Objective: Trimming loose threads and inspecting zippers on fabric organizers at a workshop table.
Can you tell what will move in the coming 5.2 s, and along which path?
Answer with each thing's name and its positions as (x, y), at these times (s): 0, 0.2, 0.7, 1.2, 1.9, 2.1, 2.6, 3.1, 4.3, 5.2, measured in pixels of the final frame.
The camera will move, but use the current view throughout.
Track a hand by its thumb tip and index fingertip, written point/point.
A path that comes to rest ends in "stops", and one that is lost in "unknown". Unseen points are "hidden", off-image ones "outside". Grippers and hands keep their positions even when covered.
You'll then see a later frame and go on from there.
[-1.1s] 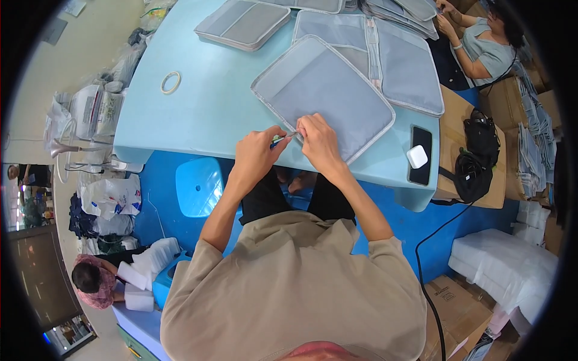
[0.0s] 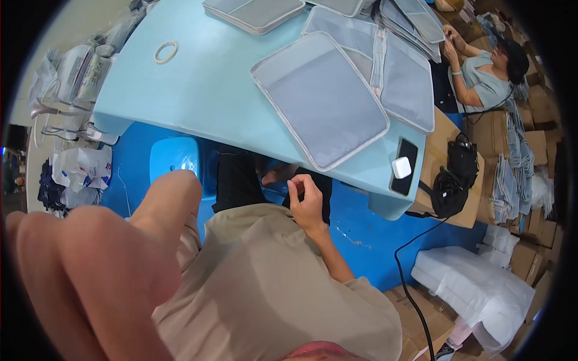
small thread snips: hidden hidden hidden hidden (163, 59) (201, 77) (203, 82) hidden hidden (218, 75)
left hand: (77, 347)/(66, 288) (77, 349)/(66, 289) (56, 317)/(51, 242) (60, 321)/(56, 262) (191, 57)/(184, 67) (216, 71)/(212, 82) (219, 78)/(215, 89) unknown
right hand: (290, 182)/(294, 182) (287, 185)/(291, 184) (287, 190)/(290, 189) (287, 188)/(289, 188) (287, 189)/(293, 192) (307, 175)/(314, 179) (317, 151)/(324, 168) (320, 151)/(325, 168) (318, 152)/(325, 171) (324, 165)/(324, 182)

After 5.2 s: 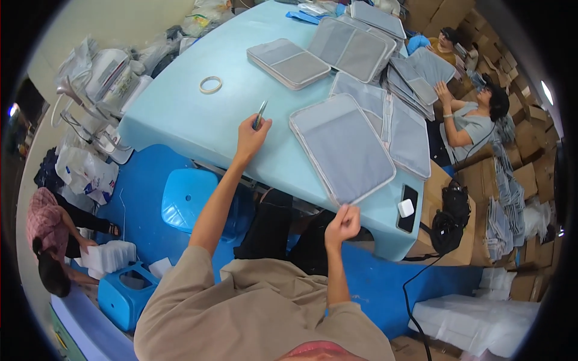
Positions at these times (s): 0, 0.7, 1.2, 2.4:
right hand: (343, 206)/(342, 221) (283, 209)/(278, 213) (279, 212)/(275, 215) (379, 196)/(377, 207)

